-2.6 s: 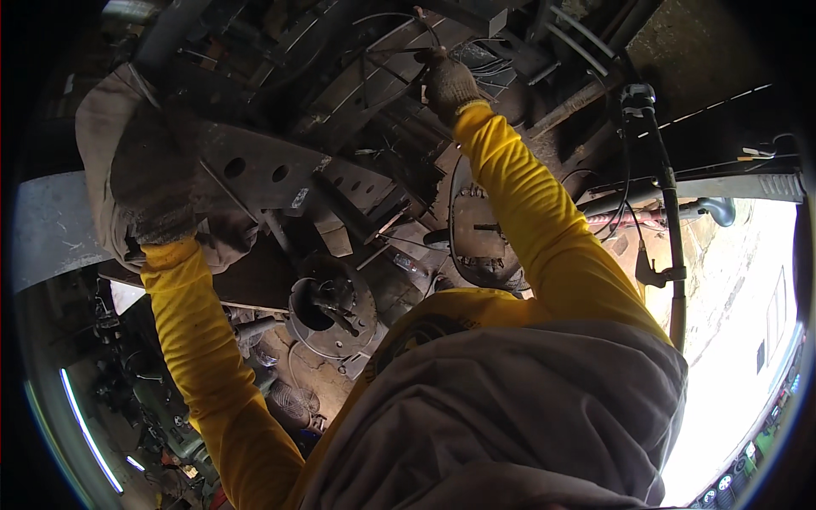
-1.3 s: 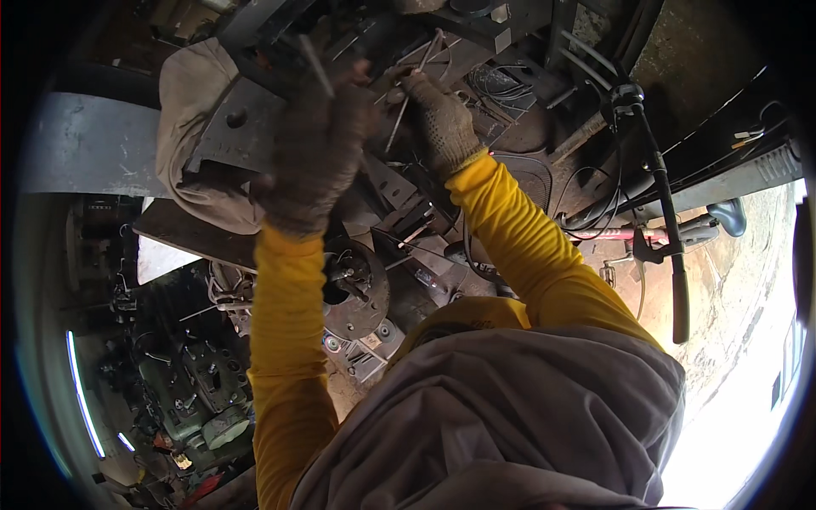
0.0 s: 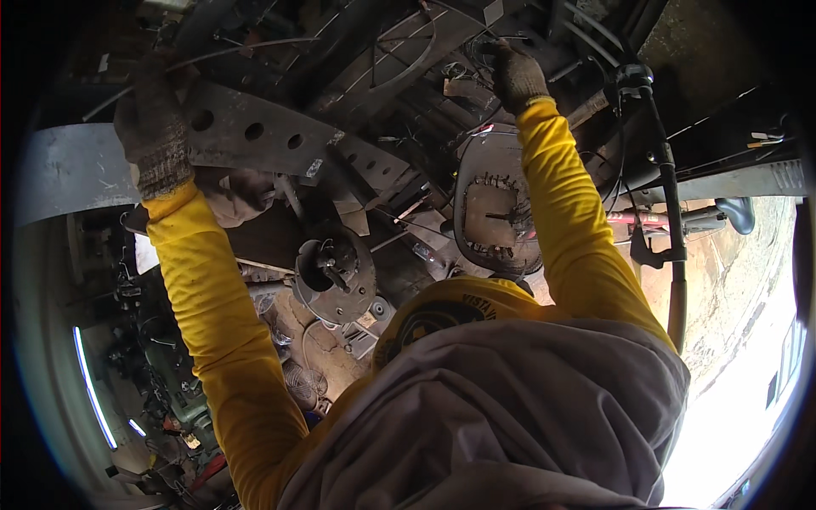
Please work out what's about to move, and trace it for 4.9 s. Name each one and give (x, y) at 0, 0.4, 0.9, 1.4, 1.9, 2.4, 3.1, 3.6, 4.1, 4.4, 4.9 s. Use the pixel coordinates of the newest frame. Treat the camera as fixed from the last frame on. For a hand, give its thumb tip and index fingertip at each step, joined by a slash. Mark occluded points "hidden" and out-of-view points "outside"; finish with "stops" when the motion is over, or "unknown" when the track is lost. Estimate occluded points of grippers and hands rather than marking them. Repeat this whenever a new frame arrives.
long curved metal rod: (191, 61) (212, 94) (230, 105) (222, 111) (223, 113) (225, 106) (218, 120) (391, 63) (387, 72) (368, 66) (410, 76)
short curved metal rod: (482, 31) (470, 38) (453, 33) (455, 32) (452, 44) (447, 33) (441, 35) (428, 36) (422, 69) (414, 72) (433, 50)
left hand: (162, 62)/(169, 51) (190, 63)/(190, 53) (210, 66)/(206, 56) (204, 77)/(197, 64) (200, 81)/(197, 61) (213, 72)/(210, 54) (192, 82)/(190, 65) (397, 84)/(383, 61) (404, 98)/(387, 83) (389, 92)/(372, 74) (420, 89)/(397, 81)
right hand: (497, 68)/(480, 45) (483, 72)/(471, 54) (461, 72)/(456, 57) (448, 70)/(443, 63) (411, 71)/(422, 64) (414, 76)/(408, 65) (421, 44)/(429, 41) (403, 50)/(410, 44) (424, 68)/(410, 62) (416, 64)/(413, 63) (434, 50)/(431, 59)

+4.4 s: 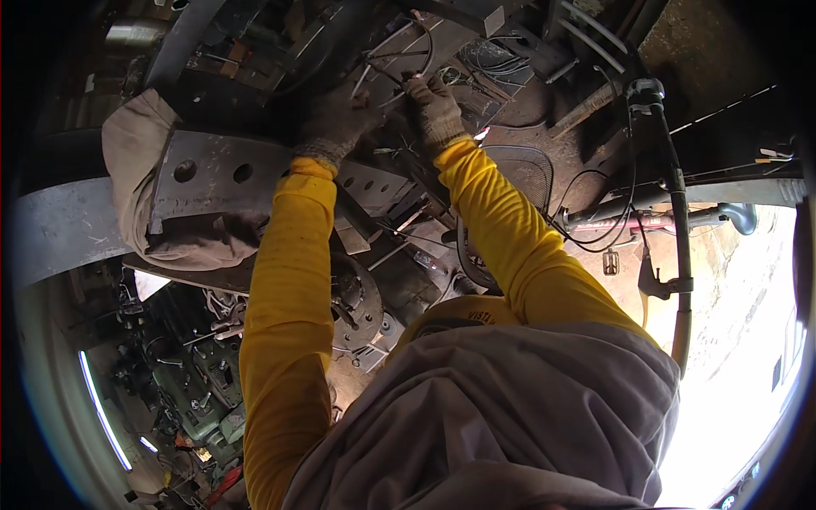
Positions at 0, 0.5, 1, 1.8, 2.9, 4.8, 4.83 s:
long curved metal rod: (358, 85) (404, 95) (385, 85) (399, 95) (375, 130) (346, 81) (347, 79)
short curved metal rod: (408, 88) (427, 63) (420, 72) (426, 68) (433, 49) (422, 83) (429, 82)
left hand: (382, 113)/(363, 92) (416, 110)/(391, 100) (399, 108)/(384, 91) (413, 106)/(390, 95) (419, 101)/(408, 78) (366, 99)/(357, 73) (374, 101)/(364, 76)
right hand: (410, 80)/(407, 79) (428, 64)/(425, 72) (412, 86)/(412, 75) (417, 74)/(424, 75) (438, 77)/(429, 62) (423, 105)/(428, 93) (429, 101)/(432, 93)

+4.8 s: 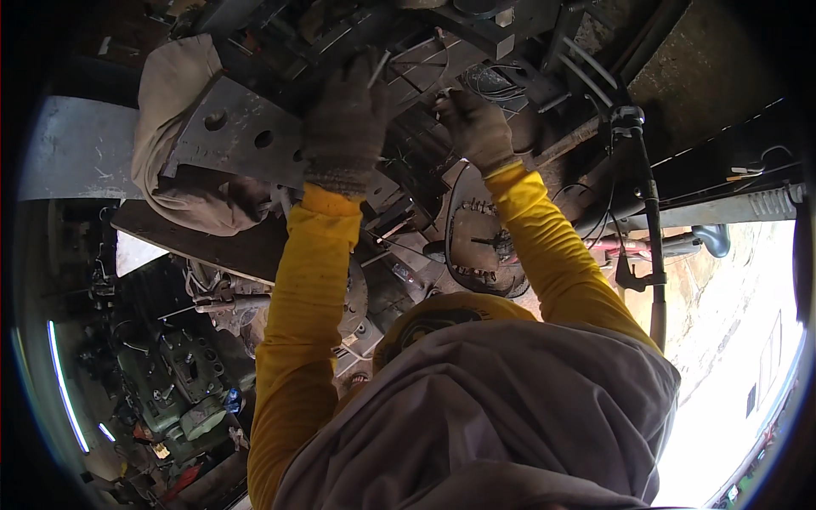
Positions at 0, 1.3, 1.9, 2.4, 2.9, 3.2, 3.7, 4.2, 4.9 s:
long curved metal rod: (376, 74) hidden (234, 253) (228, 297) (226, 335) (294, 226) (494, 80) (498, 81) (477, 114)
short curved metal rod: (440, 92) hidden (381, 131) hidden hidden hidden hidden hidden hidden
left hand: (396, 97)/(390, 74) (449, 116)/(445, 109) (257, 279)/(251, 265) (308, 323)/(308, 320) (237, 344)/(236, 325) (283, 203)/(283, 175) (215, 88)/(186, 67) (234, 85)/(215, 60) (223, 91)/(226, 65)
right hand: (438, 108)/(440, 102) (475, 87)/(466, 69) (368, 144)/(350, 154) (380, 206)/(374, 210) (366, 292)/(351, 270) (376, 279)/(357, 254) (506, 109)/(499, 95) (523, 112)/(509, 93) (496, 122)/(481, 116)

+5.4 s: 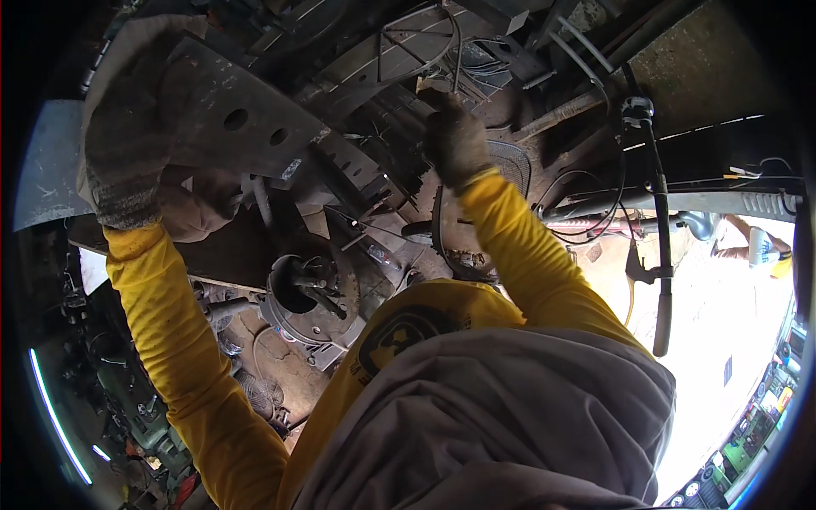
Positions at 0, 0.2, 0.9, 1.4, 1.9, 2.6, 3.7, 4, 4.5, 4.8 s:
long curved metal rod: (456, 70) (469, 57) (450, 61) (453, 47) (450, 60) (459, 49) (438, 158) (485, 79) (513, 72) (510, 75)
left hand: (181, 60)/(189, 17) (189, 53)/(197, 17) (184, 54)/(191, 22) (189, 52)/(202, 21) (183, 58)/(197, 22) (199, 47)/(211, 14) (420, 163)/(430, 137) (504, 146)/(491, 112) (494, 129)/(483, 123) (490, 127)/(471, 114)
right hand: (426, 108)/(417, 96) (465, 110)/(461, 105) (407, 89)/(415, 72) (433, 75)/(431, 71) (415, 78)/(422, 63) (424, 51)/(413, 51) (455, 176)/(454, 148) (491, 114)/(490, 99) (500, 94)/(492, 83) (487, 93)/(477, 81)

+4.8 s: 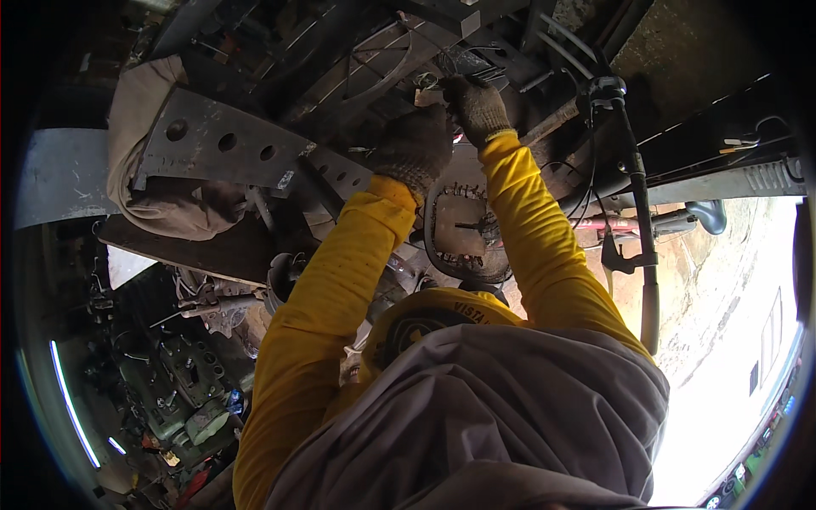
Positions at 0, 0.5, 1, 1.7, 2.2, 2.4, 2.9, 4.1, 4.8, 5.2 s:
long curved metal rod: (472, 75) (444, 90) (384, 92) (388, 82) (402, 67) (408, 70) (406, 75) (399, 68) (391, 90) (409, 74)
left hand: (450, 127)/(434, 118) (433, 122)/(428, 106) (360, 121)/(357, 112) (374, 104)/(378, 91) (399, 95)/(404, 77) (393, 90)/(401, 71) (390, 90)/(399, 72) (398, 97)/(398, 84) (366, 109)/(366, 101) (406, 105)/(403, 97)
right hand: (451, 96)/(442, 86) (440, 44)/(422, 56) (406, 67)/(417, 52) (386, 59)/(408, 50) (402, 50)/(395, 46) (418, 52)/(403, 52) (411, 53)/(397, 54) (413, 85)/(407, 70) (415, 82)/(408, 68) (426, 75)/(419, 57)

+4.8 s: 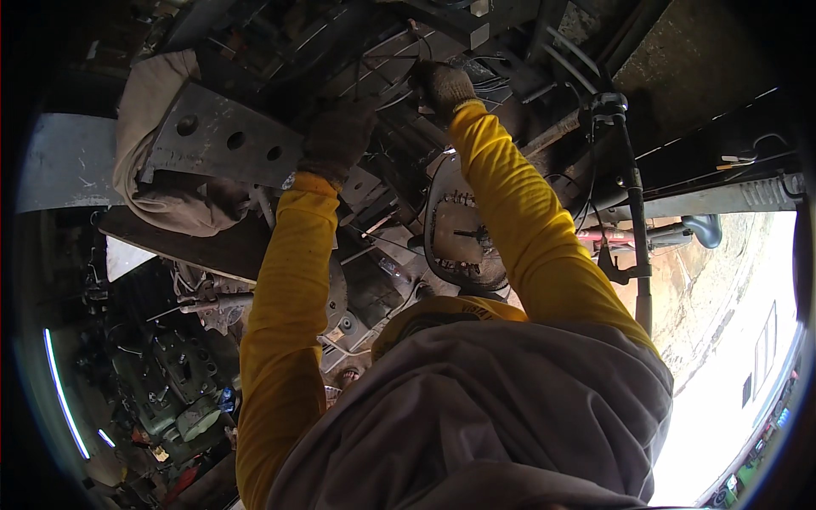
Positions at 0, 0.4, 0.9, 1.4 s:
long curved metal rod: (398, 97) (416, 83) (415, 79) (403, 82)
left hand: (373, 115)/(373, 107) (413, 113)/(410, 105) (390, 92)/(374, 54) (402, 114)/(399, 104)
right hand: (421, 90)/(415, 76) (432, 83)/(427, 65) (419, 102)/(416, 95) (415, 94)/(411, 78)

